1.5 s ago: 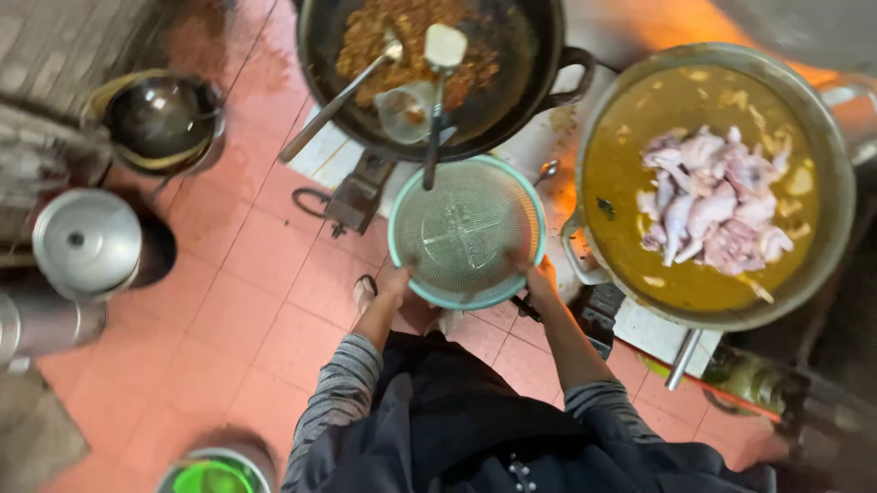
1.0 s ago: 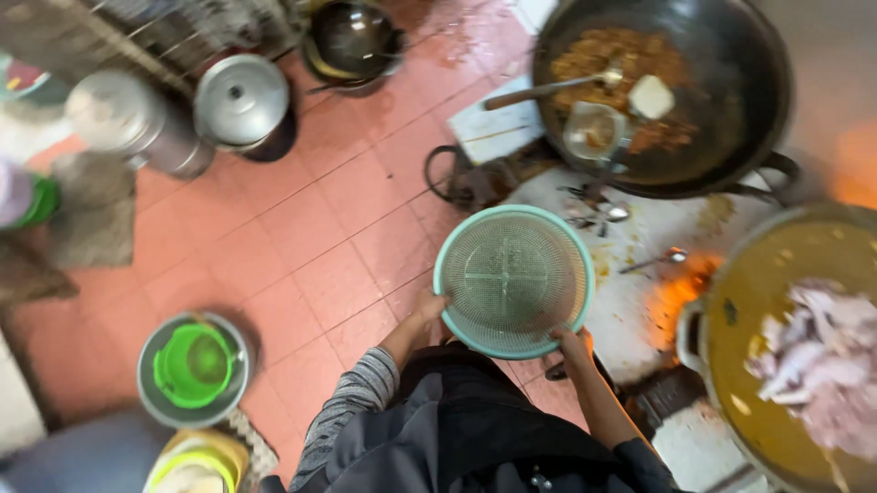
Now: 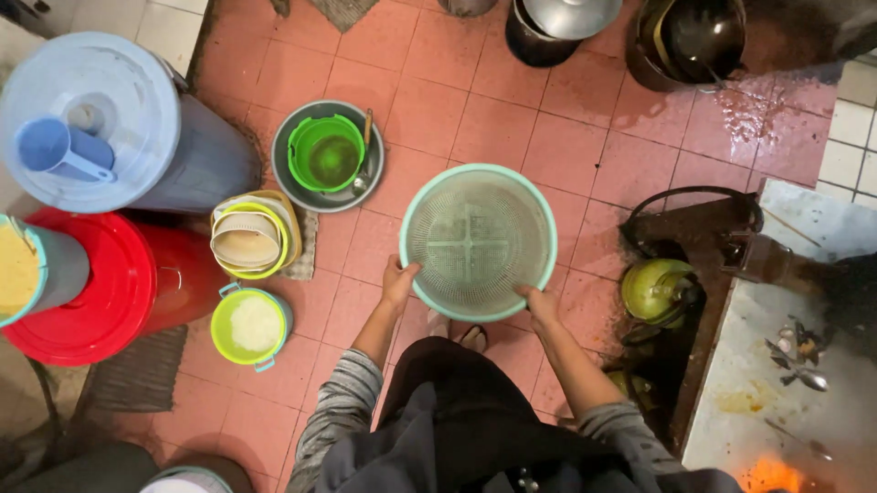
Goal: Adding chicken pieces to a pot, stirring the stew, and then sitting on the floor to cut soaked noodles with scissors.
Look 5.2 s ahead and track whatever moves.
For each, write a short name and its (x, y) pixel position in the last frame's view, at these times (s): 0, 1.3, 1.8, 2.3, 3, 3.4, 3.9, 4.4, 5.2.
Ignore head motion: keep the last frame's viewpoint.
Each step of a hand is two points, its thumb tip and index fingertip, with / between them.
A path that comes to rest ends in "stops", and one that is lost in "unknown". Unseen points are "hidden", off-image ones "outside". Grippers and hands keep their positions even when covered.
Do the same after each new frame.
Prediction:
mint green plastic colander: (478, 242) (278, 179) (276, 164) (280, 166) (267, 164) (267, 164) (267, 164) hidden hidden
left hand: (418, 263)/(412, 257) (258, 227)/(250, 225) (273, 211)/(262, 217) (276, 209)/(266, 208) (275, 218)/(269, 203) (278, 229)/(278, 200) (346, 261)/(364, 236) (430, 392)/(460, 384) (539, 456)/(575, 462)
right hand: (518, 285)/(520, 283) (324, 206)/(326, 202) (312, 188)/(316, 187) (315, 186)/(323, 190) (291, 191)/(297, 182) (311, 207)/(320, 190) (386, 311)/(402, 301) (448, 472)/(466, 472) outside

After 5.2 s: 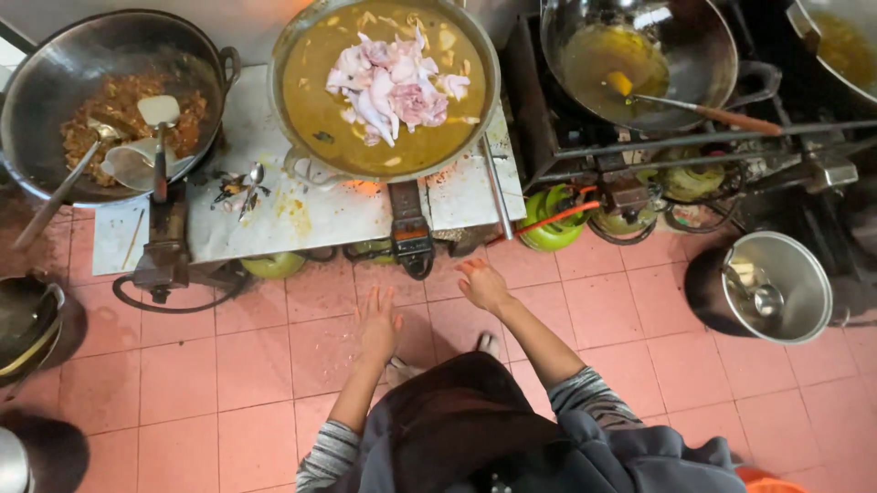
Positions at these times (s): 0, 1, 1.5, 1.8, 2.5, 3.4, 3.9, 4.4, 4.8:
long-handled steel spatula: (492, 175) (475, 203) (503, 215) (517, 194) (442, 155) (410, 89) (474, 133) (417, 126) (413, 129)
left hand: (399, 318)/(389, 286) (389, 307)/(381, 310) (387, 299)/(367, 292) (367, 300)/(348, 284) (368, 289)/(346, 275) stops
right hand: (460, 282)/(457, 269) (479, 256)/(489, 248) (503, 296)/(507, 301) (521, 296)/(524, 298) (505, 235)/(496, 203) (456, 143)/(446, 113) (549, 198)/(536, 163) (475, 174)/(460, 143) (462, 177)/(453, 149)

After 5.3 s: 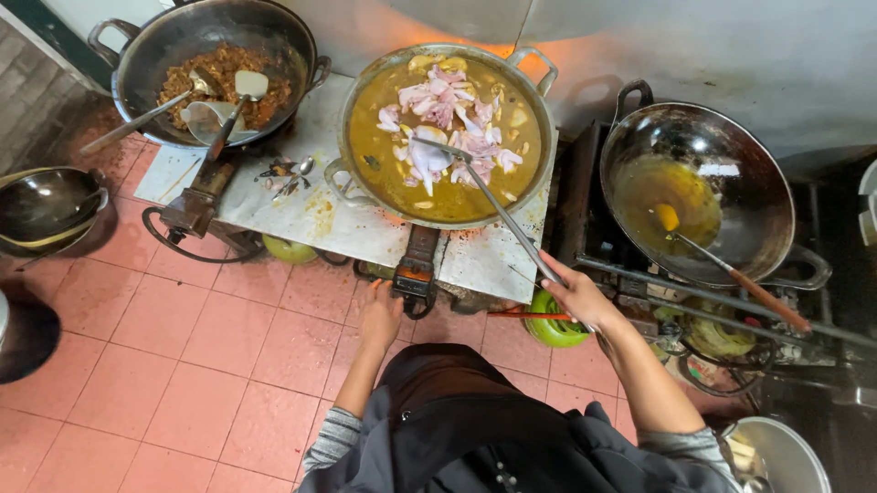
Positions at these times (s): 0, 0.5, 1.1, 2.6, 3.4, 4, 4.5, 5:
long-handled steel spatula: (500, 212) (488, 197) (459, 185) (470, 200) (471, 202) (492, 144) (500, 93) (478, 194)
left hand: (400, 299)/(388, 280) (393, 303)/(379, 285) (388, 299)/(374, 281) (383, 300)/(369, 283) (383, 300)/(368, 282) (383, 302)/(367, 284) (383, 304)/(368, 287) (387, 305)/(374, 286)
right hand: (543, 286)/(540, 252) (535, 263)/(530, 231) (495, 242)/(493, 214) (528, 251)/(524, 221) (529, 226)/(523, 216) (543, 169)/(535, 163) (549, 154)/(548, 124) (534, 239)/(525, 217)

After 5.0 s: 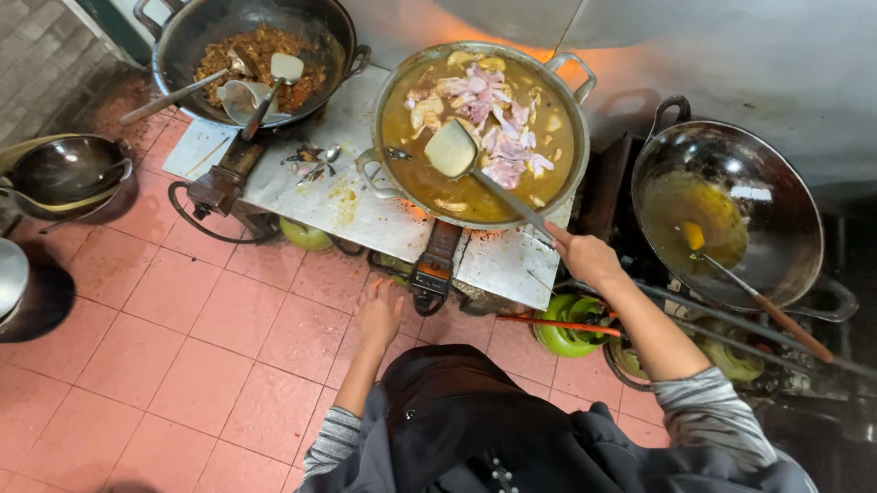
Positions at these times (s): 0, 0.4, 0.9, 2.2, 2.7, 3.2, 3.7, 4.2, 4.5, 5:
long-handled steel spatula: (502, 194) (493, 201) (519, 162) (544, 227) (543, 229) (544, 229) (569, 215) (558, 211) (554, 209) (547, 211)
left hand: (401, 299)/(389, 279) (401, 299)/(389, 281) (396, 304)/(382, 284) (417, 319)/(408, 298) (427, 317)/(418, 298) (452, 284)/(445, 266) (461, 268)/(454, 248) (454, 262)/(447, 245) (437, 205)/(440, 197) (443, 181)/(432, 176)
right hand: (554, 243)/(547, 221) (542, 239)/(534, 217) (578, 211)/(572, 193) (611, 292)/(605, 268) (614, 286)/(608, 264) (628, 284)/(618, 261) (670, 262)/(655, 244) (656, 261)/(640, 243) (655, 261)/(639, 241) (651, 266)/(636, 245)

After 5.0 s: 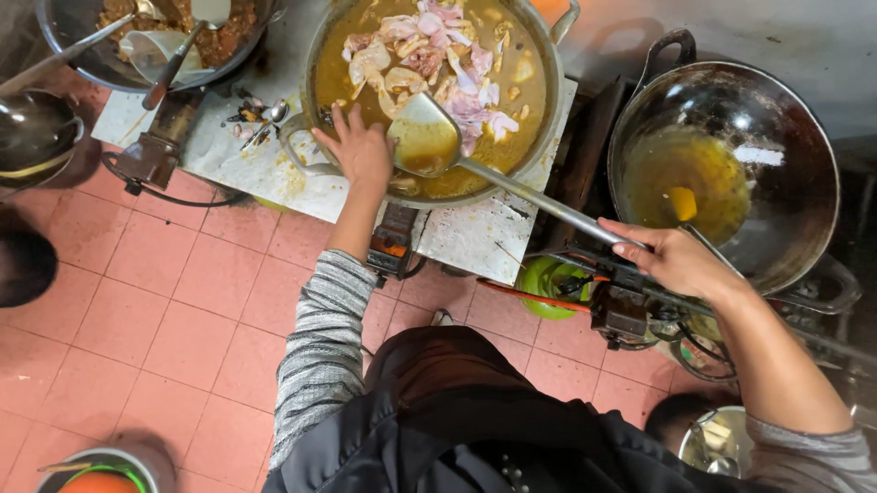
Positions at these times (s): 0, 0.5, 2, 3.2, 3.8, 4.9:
long-handled steel spatula: (504, 182) (503, 185) (470, 160) (469, 151) (445, 181) (477, 108)
left hand: (392, 143)/(380, 136) (382, 142)/(378, 137) (364, 113)/(359, 99) (205, 187)/(215, 189) (250, 232)/(252, 235) (266, 248)/(269, 243)
right hand: (618, 252)/(606, 224) (615, 252)/(601, 225) (554, 261)/(548, 230) (536, 245)/(535, 218) (506, 258)/(507, 230) (530, 187)/(534, 159)

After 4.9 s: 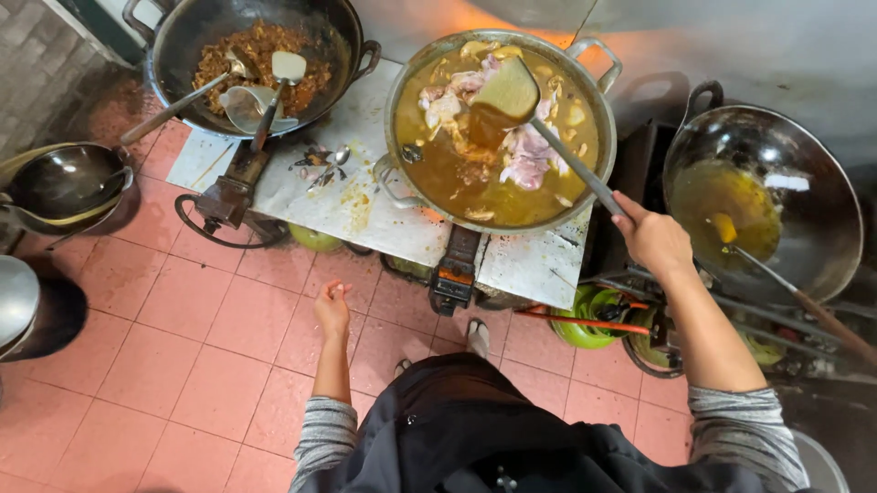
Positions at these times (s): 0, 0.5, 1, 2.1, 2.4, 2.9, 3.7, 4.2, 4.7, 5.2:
long-handled steel spatula: (562, 152) (519, 95) (511, 64) (508, 120) (515, 145) (521, 157) (517, 161) (516, 165) (525, 159) (536, 159)
left hand: (340, 284)/(341, 280) (345, 284)/(352, 283) (349, 293)/(355, 292) (360, 230)/(354, 226) (390, 185)/(384, 173) (411, 170)/(411, 159) (419, 139)/(404, 131) (400, 137)/(400, 137) (321, 201)/(324, 199) (288, 235)/(276, 240)
right hand: (614, 219)/(615, 194) (579, 140)/(575, 117) (567, 81)/(561, 65) (574, 174)/(570, 154) (588, 213)/(585, 190) (600, 236)/(599, 210) (603, 238)/(602, 213) (603, 244)/(601, 217) (594, 240)/(593, 216) (595, 242)/(598, 218)

